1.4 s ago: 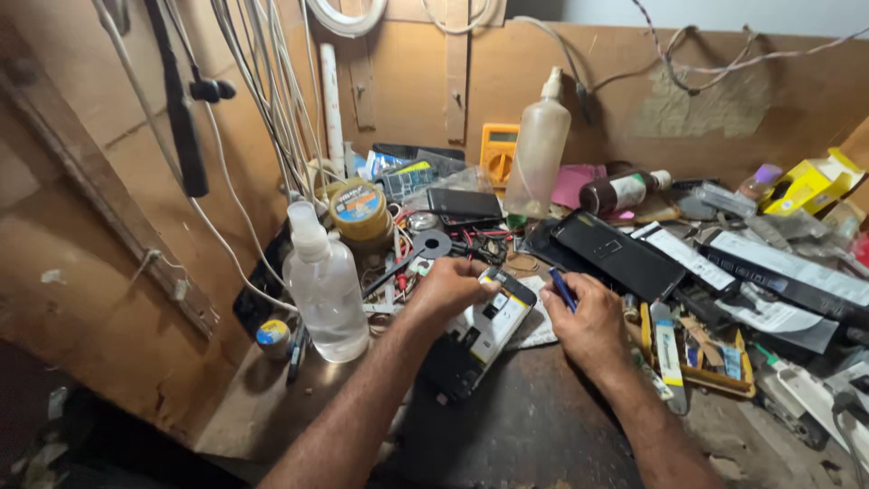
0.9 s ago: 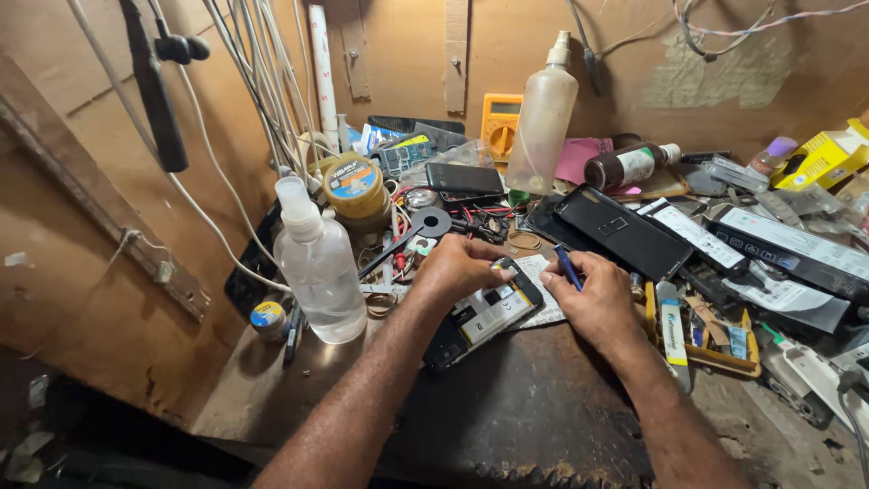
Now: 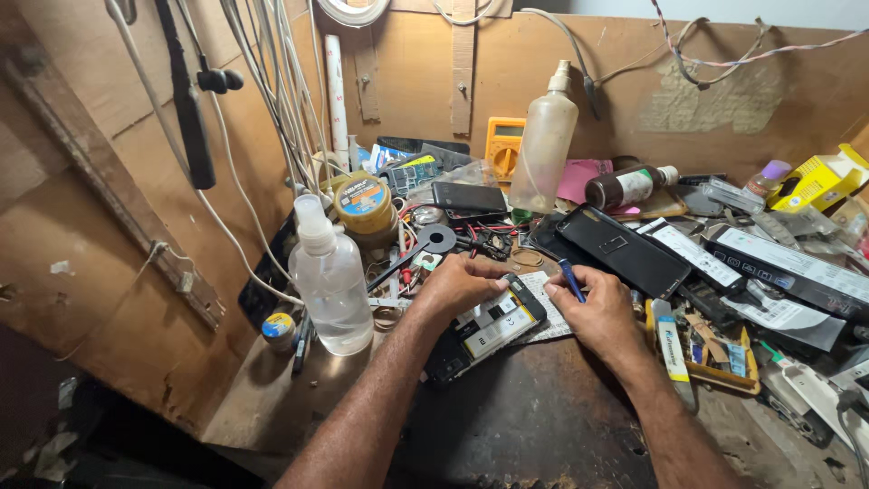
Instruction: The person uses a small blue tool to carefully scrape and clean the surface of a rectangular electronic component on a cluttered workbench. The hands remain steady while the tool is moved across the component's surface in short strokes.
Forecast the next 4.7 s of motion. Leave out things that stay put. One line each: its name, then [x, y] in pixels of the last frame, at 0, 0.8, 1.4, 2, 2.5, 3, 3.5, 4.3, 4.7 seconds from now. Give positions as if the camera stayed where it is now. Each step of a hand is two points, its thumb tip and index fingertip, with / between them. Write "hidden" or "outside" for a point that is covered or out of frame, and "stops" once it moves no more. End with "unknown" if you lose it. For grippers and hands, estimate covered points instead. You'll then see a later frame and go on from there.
small blue screwdriver: [572, 283] [567, 285] [562, 287] [564, 287] [569, 284] [574, 283] [622, 265] [582, 273] [581, 272]
right hand: [549, 288]/[554, 281] [548, 285]/[555, 282] [540, 293]/[541, 283] [540, 293]/[542, 282] [541, 295]/[542, 292] [544, 295]/[540, 293] [623, 246]/[600, 245] [584, 265]/[606, 236] [581, 264]/[603, 237]

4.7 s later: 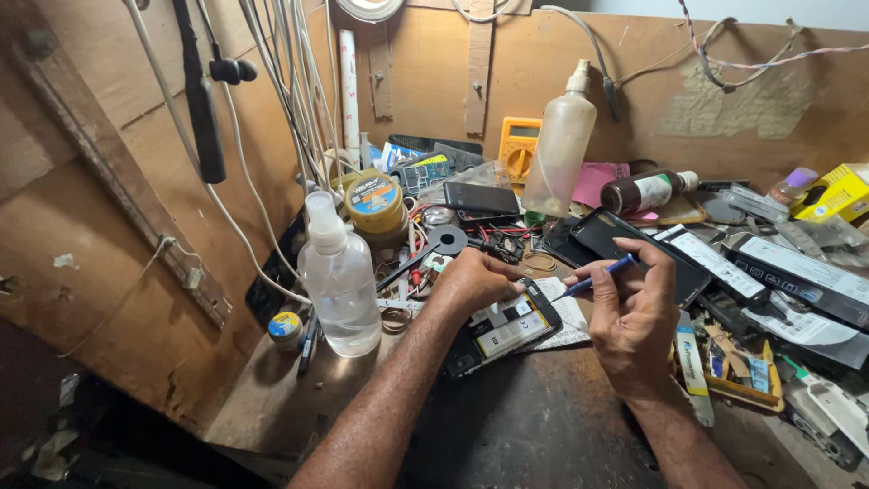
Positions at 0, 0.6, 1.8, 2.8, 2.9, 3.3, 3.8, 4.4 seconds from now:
small blue screwdriver: [595, 278] [591, 280] [576, 267] [574, 269] [571, 268] [572, 265] [576, 272] [571, 281]
right hand: [595, 269]/[619, 242] [586, 272]/[610, 247] [560, 270]/[572, 249] [554, 272]/[568, 243] [552, 271]/[568, 250] [554, 269]/[572, 247] [555, 268]/[579, 253] [554, 280]/[577, 260]

